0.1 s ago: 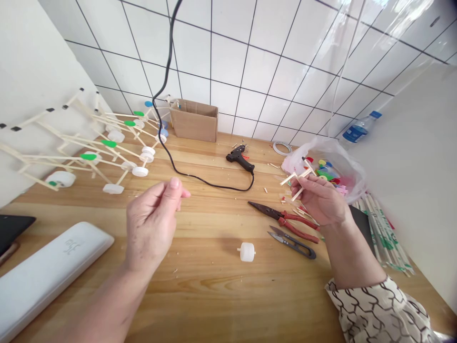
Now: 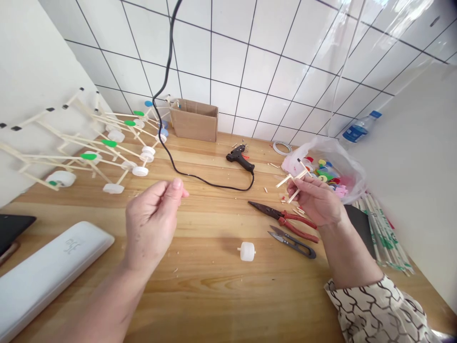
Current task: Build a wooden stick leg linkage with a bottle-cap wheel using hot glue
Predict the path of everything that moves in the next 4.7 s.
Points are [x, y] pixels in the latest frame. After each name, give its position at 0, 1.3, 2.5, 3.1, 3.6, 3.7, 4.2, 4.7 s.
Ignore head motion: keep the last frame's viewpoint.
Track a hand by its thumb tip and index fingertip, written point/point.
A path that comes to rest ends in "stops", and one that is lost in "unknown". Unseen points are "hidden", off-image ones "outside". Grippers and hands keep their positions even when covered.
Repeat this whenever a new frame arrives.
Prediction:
wooden stick fork frame with black-tipped handlebar: [297, 179] [247, 214] [242, 207] [245, 220] [247, 215] [245, 215] [239, 214] [242, 218]
right hand: [295, 181]/[294, 184] [245, 218]/[243, 222] [254, 214]/[244, 211] [249, 221]/[246, 220] [244, 218]/[246, 224] [244, 219]/[245, 225] [243, 219]/[238, 227] [242, 223]/[245, 232]

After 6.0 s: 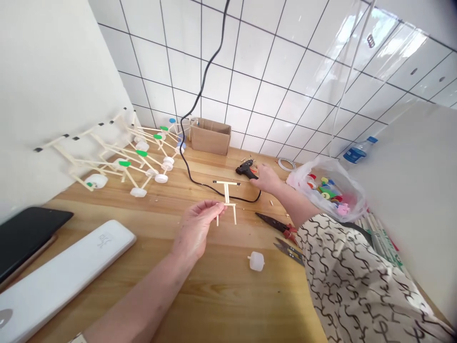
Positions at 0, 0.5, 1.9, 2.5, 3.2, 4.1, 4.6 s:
black hot glue gun: [247, 169] [248, 163] [262, 226] stops
right hand: [250, 178]/[253, 170] [246, 170]/[249, 165] [263, 249]/[260, 239] stops

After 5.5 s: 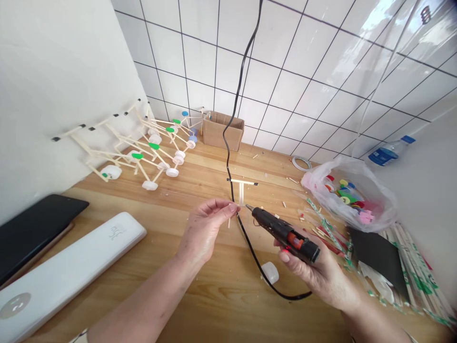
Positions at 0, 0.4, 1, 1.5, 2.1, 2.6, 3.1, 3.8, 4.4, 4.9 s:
wooden stick fork frame with black-tipped handlebar: [241, 199] [237, 196] [238, 198] [238, 197] [240, 198] [240, 197] [238, 196] [244, 198] [248, 202] [251, 205]
left hand: [239, 206]/[235, 207] [236, 202]/[232, 203] [237, 204]/[233, 205] [237, 203]/[233, 205] [236, 204]/[233, 205] [237, 204]/[232, 205] [237, 202]/[232, 205] [243, 209]/[237, 205] [249, 216]/[239, 208] [247, 214]/[239, 209]

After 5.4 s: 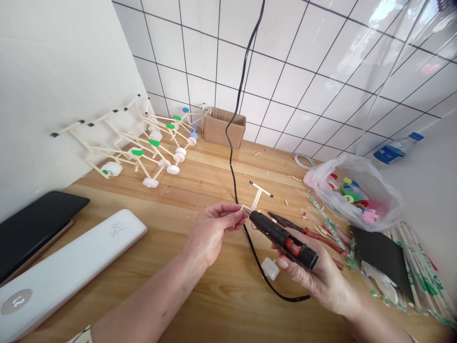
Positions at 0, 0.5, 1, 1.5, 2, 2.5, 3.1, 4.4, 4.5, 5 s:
wooden stick fork frame with black-tipped handlebar: [255, 204] [254, 213] [245, 210] [243, 214] [248, 209] [251, 207] stops
left hand: [249, 212]/[242, 209] [246, 208]/[240, 212] [239, 205]/[236, 209] [236, 217]/[238, 219] [239, 210]/[234, 218] [243, 210]/[239, 218] stops

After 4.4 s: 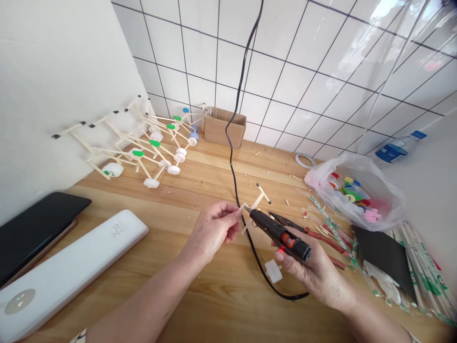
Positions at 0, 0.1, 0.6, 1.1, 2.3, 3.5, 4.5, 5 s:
wooden stick fork frame with black-tipped handlebar: [253, 206] [253, 206] [253, 205] [253, 205] [243, 188] [256, 202] [256, 202] [254, 199]
black hot glue gun: [279, 235] [280, 235] [280, 235] [281, 234] [298, 215] [283, 234] stops
left hand: [245, 210]/[241, 218] [245, 210]/[241, 218] [246, 209]/[241, 218] [246, 209]/[239, 217] [235, 199]/[232, 205] [246, 208]/[242, 217] stops
right hand: [274, 252]/[276, 252] [274, 252]/[276, 252] [275, 253]/[276, 253] [275, 253]/[275, 251] [291, 228]/[282, 224] [276, 254]/[275, 252] [276, 254]/[276, 251] unknown

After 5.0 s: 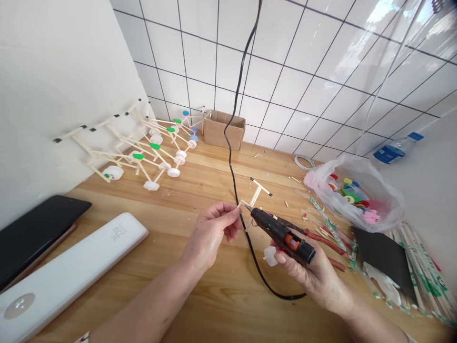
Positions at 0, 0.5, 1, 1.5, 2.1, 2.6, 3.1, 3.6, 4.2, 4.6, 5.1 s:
wooden stick fork frame with black-tipped handlebar: [253, 201] [248, 196] [239, 186] [240, 186] [240, 186] [246, 194] [246, 206] [246, 207] [250, 208] [247, 210] [250, 215]
black hot glue gun: [283, 235] [283, 235] [327, 235] [361, 207] [323, 140] [272, 165] [268, 166] [271, 170] stops
left hand: [244, 209]/[240, 216] [239, 205]/[235, 213] [230, 197]/[227, 202] [232, 197]/[228, 202] [232, 197]/[229, 202] [237, 204]/[237, 208] [237, 217]/[240, 222] [237, 218]/[240, 223] [241, 213]/[241, 217] [238, 215]/[239, 219] [239, 217]/[237, 223]

